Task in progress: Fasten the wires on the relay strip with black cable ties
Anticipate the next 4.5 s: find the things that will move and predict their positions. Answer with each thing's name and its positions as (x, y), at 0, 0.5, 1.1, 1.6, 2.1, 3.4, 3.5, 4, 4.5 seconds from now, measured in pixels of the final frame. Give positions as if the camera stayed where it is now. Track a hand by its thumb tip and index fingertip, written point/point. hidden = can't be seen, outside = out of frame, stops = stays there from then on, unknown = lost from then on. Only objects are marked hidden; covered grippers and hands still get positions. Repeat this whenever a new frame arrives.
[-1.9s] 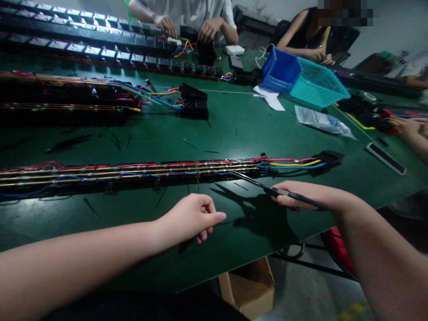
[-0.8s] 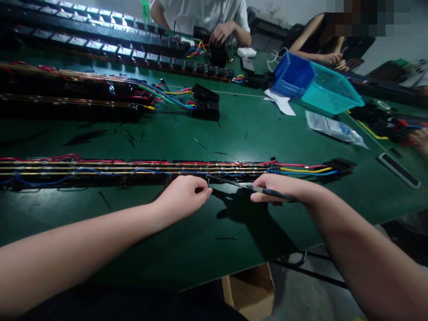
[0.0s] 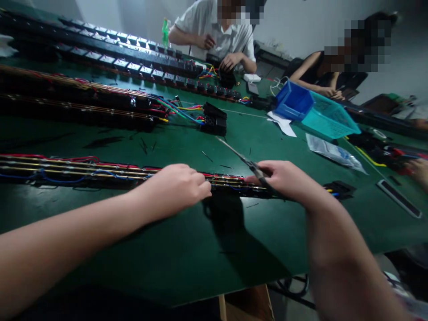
scissors with dark handles: (254, 169) (183, 147) (172, 146) stops
long black wired relay strip: (90, 173) (91, 170) (94, 167) (94, 167) (94, 167) (120, 165) (122, 165) stops
left hand: (208, 192)/(196, 194) (110, 171)/(110, 171) (97, 202)/(113, 195) (77, 198)/(85, 197) (78, 165)/(88, 156) (87, 167)/(89, 146) (88, 168)/(89, 149) (93, 170)/(91, 156) (92, 168)/(90, 156)
right hand: (244, 178)/(255, 181) (187, 152)/(188, 146) (124, 229)/(118, 205) (117, 208)/(109, 209) (116, 206)/(108, 208) (135, 176)/(140, 164) (136, 177)/(141, 164) (133, 177)/(138, 164) (135, 175)/(137, 161)

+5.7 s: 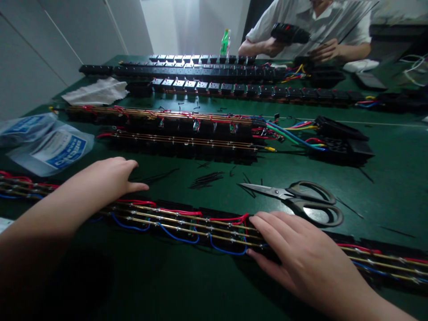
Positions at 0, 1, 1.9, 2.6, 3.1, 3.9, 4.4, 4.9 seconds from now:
bunch of black cable ties: (157, 177) (147, 175) (158, 173) (158, 172) (147, 174) (158, 171) stops
left hand: (145, 181)/(134, 170) (131, 182)/(121, 181) (151, 164)/(147, 152) (152, 173)/(155, 171) (140, 178)/(138, 176) (153, 176)/(154, 167) (155, 175)/(155, 173) (123, 181)/(121, 174)

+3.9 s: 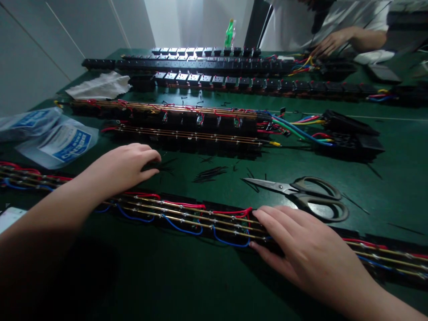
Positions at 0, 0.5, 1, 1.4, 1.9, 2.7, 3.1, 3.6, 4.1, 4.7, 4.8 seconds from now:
black cable tie: hidden hidden hidden hidden hidden hidden hidden (233, 280) (256, 276) (255, 294) (253, 304)
left hand: (157, 170)/(158, 161) (159, 169)/(158, 167) (128, 174)/(125, 168) (124, 162)/(124, 168) (124, 163)/(123, 157) (149, 166)/(151, 159) (143, 162)/(141, 164) (220, 265)/(219, 270) (238, 301)/(240, 300) (239, 293)/(250, 281) (239, 295)/(251, 280)
right hand: (257, 237)/(253, 216) (257, 237)/(252, 216) (258, 237)/(253, 217) (257, 237)/(254, 217) (258, 237)/(253, 217) (258, 237)/(253, 217) (258, 237)/(253, 217) (247, 305)/(234, 309) (253, 310)/(244, 301) outside outside

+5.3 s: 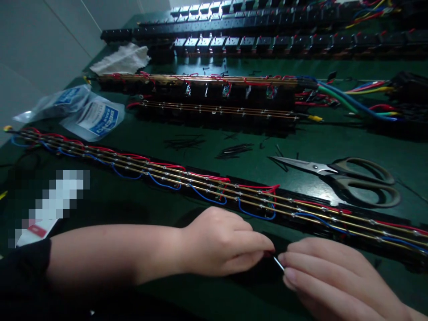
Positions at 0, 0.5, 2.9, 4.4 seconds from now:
black cable tie: (279, 264) (307, 240) (296, 228) (280, 216)
left hand: (263, 254)/(270, 250) (261, 242)/(262, 243) (283, 214)/(277, 217) (254, 211)/(267, 194)
right hand: (301, 278)/(279, 273) (310, 245)/(312, 244) unknown

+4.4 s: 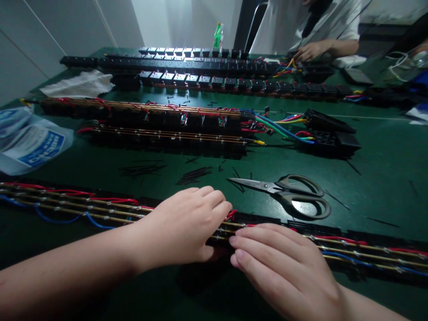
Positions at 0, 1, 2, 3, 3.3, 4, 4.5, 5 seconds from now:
black cable tie: (229, 244) (230, 226) (231, 226) (232, 226) (232, 227) (234, 225) stops
left hand: (213, 238)/(225, 216) (222, 217)/(235, 211) (222, 211)/(228, 214) (220, 212)/(229, 217) (222, 212)/(229, 217) (230, 227)/(232, 222) (225, 222)/(232, 220) (226, 230)/(233, 224)
right hand: (245, 262)/(236, 262) (245, 248)/(232, 248) (240, 239)/(236, 236) (240, 242)/(236, 235) (240, 241)/(236, 235) (249, 239)/(238, 233) (247, 234)/(236, 230) (248, 234)/(237, 231)

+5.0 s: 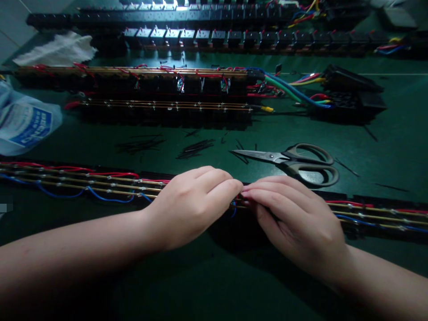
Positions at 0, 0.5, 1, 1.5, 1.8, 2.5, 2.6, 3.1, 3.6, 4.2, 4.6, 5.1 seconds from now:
left hand: (232, 198)/(238, 193) (231, 198)/(240, 192) (233, 200)/(240, 193) (232, 201)/(240, 195) (235, 207)/(246, 201) (236, 202)/(239, 198) (236, 201)/(238, 198) (233, 200)/(238, 195) stops

